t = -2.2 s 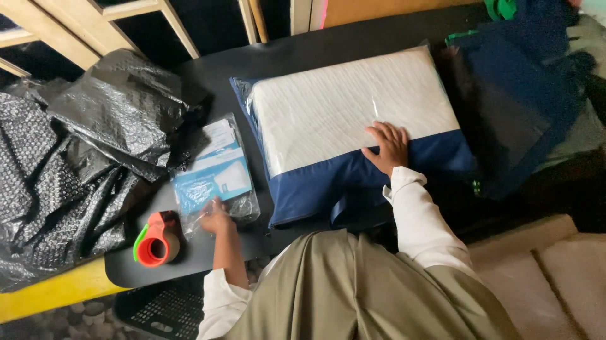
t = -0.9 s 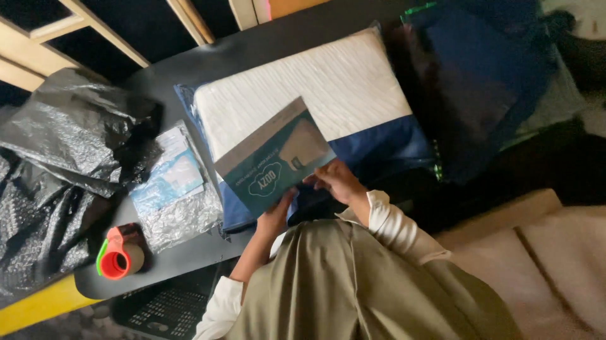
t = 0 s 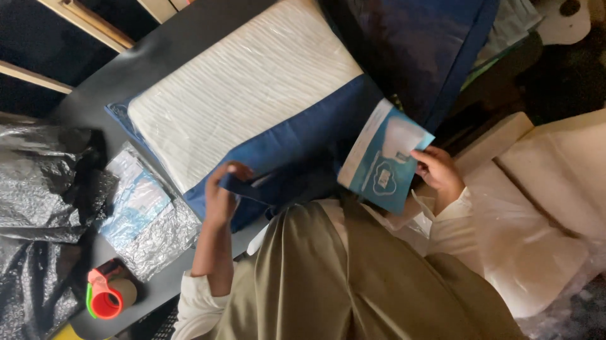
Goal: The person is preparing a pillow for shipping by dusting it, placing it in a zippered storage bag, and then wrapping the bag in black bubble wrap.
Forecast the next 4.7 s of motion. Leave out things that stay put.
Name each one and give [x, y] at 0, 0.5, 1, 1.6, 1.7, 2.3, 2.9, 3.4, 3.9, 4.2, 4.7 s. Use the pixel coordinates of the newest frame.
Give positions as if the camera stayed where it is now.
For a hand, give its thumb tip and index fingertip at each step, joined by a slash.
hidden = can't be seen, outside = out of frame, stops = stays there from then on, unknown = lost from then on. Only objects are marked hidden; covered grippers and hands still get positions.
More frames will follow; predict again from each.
blue and white product leaflet: [385, 157] [338, 188] [294, 104] [268, 111] [261, 107] [248, 95] [241, 106] stops
feather duster with green handle: [365, 42] [365, 42] [365, 42] [365, 42] [365, 42] [365, 42] [365, 42] [365, 42] [365, 42] [365, 42] [373, 55]
left hand: [235, 172]/[247, 180] [257, 209]/[264, 203] [276, 224]/[281, 221] [278, 223]/[282, 223] [279, 225]/[282, 224] [274, 231]/[273, 219] [217, 229]/[209, 228] [222, 225]/[217, 230] [197, 232]/[195, 236] [192, 229]/[190, 233] [190, 238]/[189, 240]
right hand: [410, 150]/[415, 153] [346, 168]/[349, 164] [338, 145]/[336, 143] [290, 160]/[298, 147] [280, 153]/[284, 137] [254, 135]/[242, 120] [253, 222]/[256, 209] [224, 236]/[234, 229] [254, 208]/[268, 209] [299, 181]/[303, 181] [402, 118]/[401, 118]

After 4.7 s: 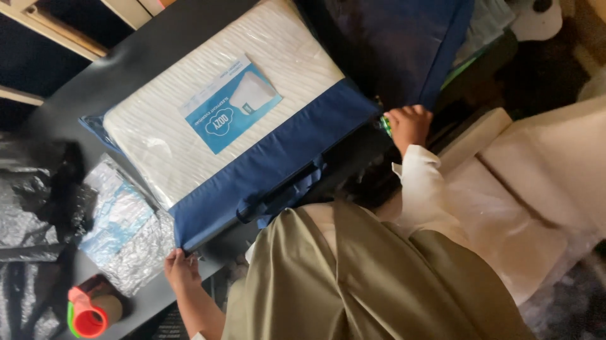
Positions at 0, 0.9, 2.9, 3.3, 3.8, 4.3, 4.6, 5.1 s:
feather duster with green handle: [352, 57] [235, 74] [240, 131] [235, 146] [232, 98] [269, 23] [295, 78] [300, 115]
left hand: [178, 249]/[177, 252] [187, 205]/[147, 217] [199, 199]/[163, 209] stops
right hand: [384, 117]/[384, 116] [336, 115]/[326, 92] [329, 92]/[321, 89] [333, 98]/[326, 95] [340, 99]/[334, 84] [363, 72]/[359, 60] [385, 83]/[378, 77] [390, 90]/[380, 84]

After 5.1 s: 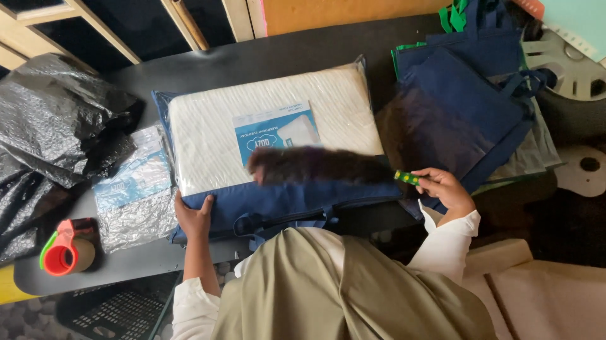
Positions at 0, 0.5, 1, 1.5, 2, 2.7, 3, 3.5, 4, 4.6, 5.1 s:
blue zippered bag with white pillow: [278, 148] [280, 147] [279, 147] [280, 135] [277, 165] [266, 138] [268, 143] [262, 146] stops
blue and white product leaflet: [276, 132] [276, 132] [276, 132] [276, 112] hidden hidden hidden hidden hidden hidden hidden
feather duster with green handle: [331, 166] [328, 159] [419, 108] [421, 101] [421, 101] [421, 101] [419, 97] outside [127, 103] [69, 145] [124, 157]
left hand: [212, 196]/[178, 190] [212, 197]/[179, 190] [207, 198]/[178, 193] [176, 192]/[170, 197] [92, 193]/[90, 182] [182, 191]/[172, 202] [175, 204]/[158, 205] [212, 187]/[179, 175] stops
right hand: [421, 179]/[414, 169] [420, 180]/[416, 171] [435, 167]/[446, 163] [400, 152]/[400, 153] [454, 125]/[446, 111] [375, 155]/[383, 150] [431, 174]/[452, 160] [335, 164]/[332, 144] [308, 156]/[306, 143] [306, 156]/[303, 149] [311, 157]/[310, 148]

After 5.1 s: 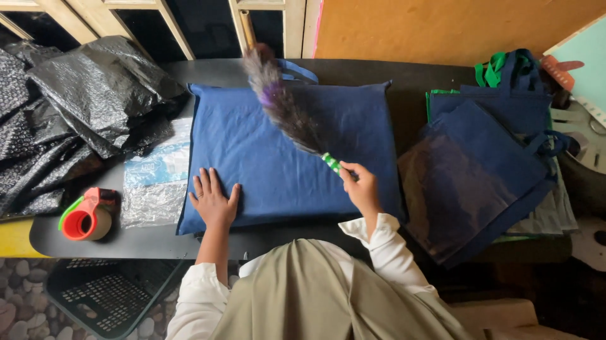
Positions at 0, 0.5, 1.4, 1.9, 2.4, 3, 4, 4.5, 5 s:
blue zippered bag with white pillow: [294, 156] [294, 156] [294, 156] [294, 156] [294, 156] [294, 156] [291, 154] [298, 147] [450, 152]
feather duster with green handle: [292, 115] [342, 127] [302, 175] [334, 133] [413, 131] [416, 130] [507, 154] [509, 235] [509, 235]
left hand: [238, 187]/[212, 169] [238, 187]/[211, 170] [236, 187]/[211, 170] [237, 187]/[211, 170] [237, 186]/[210, 170] [236, 187]/[210, 170] [226, 185]/[202, 174] [218, 193]/[208, 194] [364, 200]/[356, 184]
right hand: [340, 173]/[341, 165] [385, 182]/[387, 176] [378, 201]/[373, 191] [401, 196]/[399, 183] [444, 204]/[444, 193] [443, 198]/[444, 189] [493, 213]/[516, 206] [409, 198]/[409, 202] [542, 190]/[551, 184]

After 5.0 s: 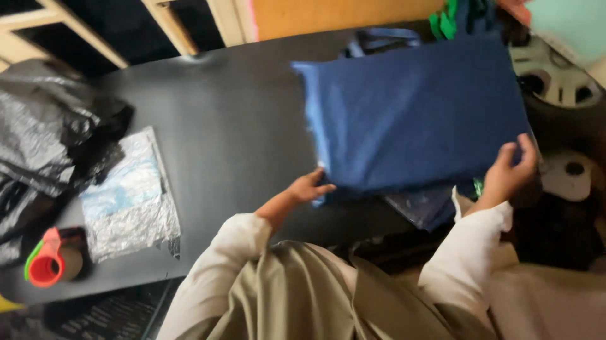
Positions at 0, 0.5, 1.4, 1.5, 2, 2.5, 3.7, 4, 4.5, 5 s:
blue zippered bag with white pillow: [415, 118] [429, 113] [425, 115] stops
black bubble wrap sheet: [55, 123] [55, 123] [28, 114] [47, 123] [163, 182] [169, 208] [184, 155] [175, 161] [171, 172] [175, 220]
left hand: [334, 186]/[326, 169] [229, 192]/[227, 187] [77, 155]/[75, 145] [99, 172]/[101, 157] [182, 258]/[186, 247] [142, 287]/[140, 285] [201, 245]/[192, 220] [107, 230]/[135, 218] [122, 244]/[114, 237] outside/[6, 274]
right hand: [506, 145]/[514, 137] [382, 166]/[397, 145] [300, 213]/[300, 202] [285, 211]/[286, 197] [216, 227]/[224, 211] [229, 162]/[235, 166] [233, 233]/[234, 205] [256, 214]/[256, 203] [223, 217]/[234, 197] [328, 171]/[327, 163]

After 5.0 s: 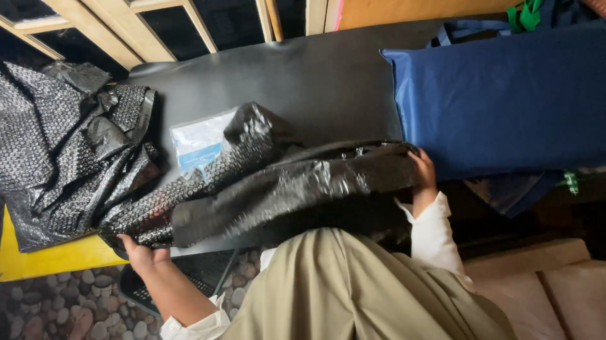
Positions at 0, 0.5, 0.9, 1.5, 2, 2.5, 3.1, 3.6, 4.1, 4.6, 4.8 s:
black bubble wrap sheet: [270, 189] [272, 196] [267, 197] [274, 187] [280, 184] [277, 192] [268, 171] [269, 183] [283, 195] [283, 200] [291, 201]
left hand: [124, 232]/[136, 224] [196, 187]/[166, 167] [238, 173]/[231, 173] [175, 165]/[177, 157] [217, 187]/[223, 168] [240, 181]/[242, 180] [180, 183]/[185, 183] [240, 177]/[228, 172] [292, 168]/[286, 159] [271, 161]/[271, 169] [283, 167]/[271, 155]
right hand: [405, 154]/[403, 146] [371, 186]/[366, 154] [338, 190]/[338, 184] [386, 166]/[385, 162] [373, 168]/[372, 143] [288, 140]/[287, 136] [348, 124]/[346, 124] [340, 149]/[338, 145] [327, 173]/[356, 151] [324, 169]/[326, 171] [333, 168]/[332, 171]

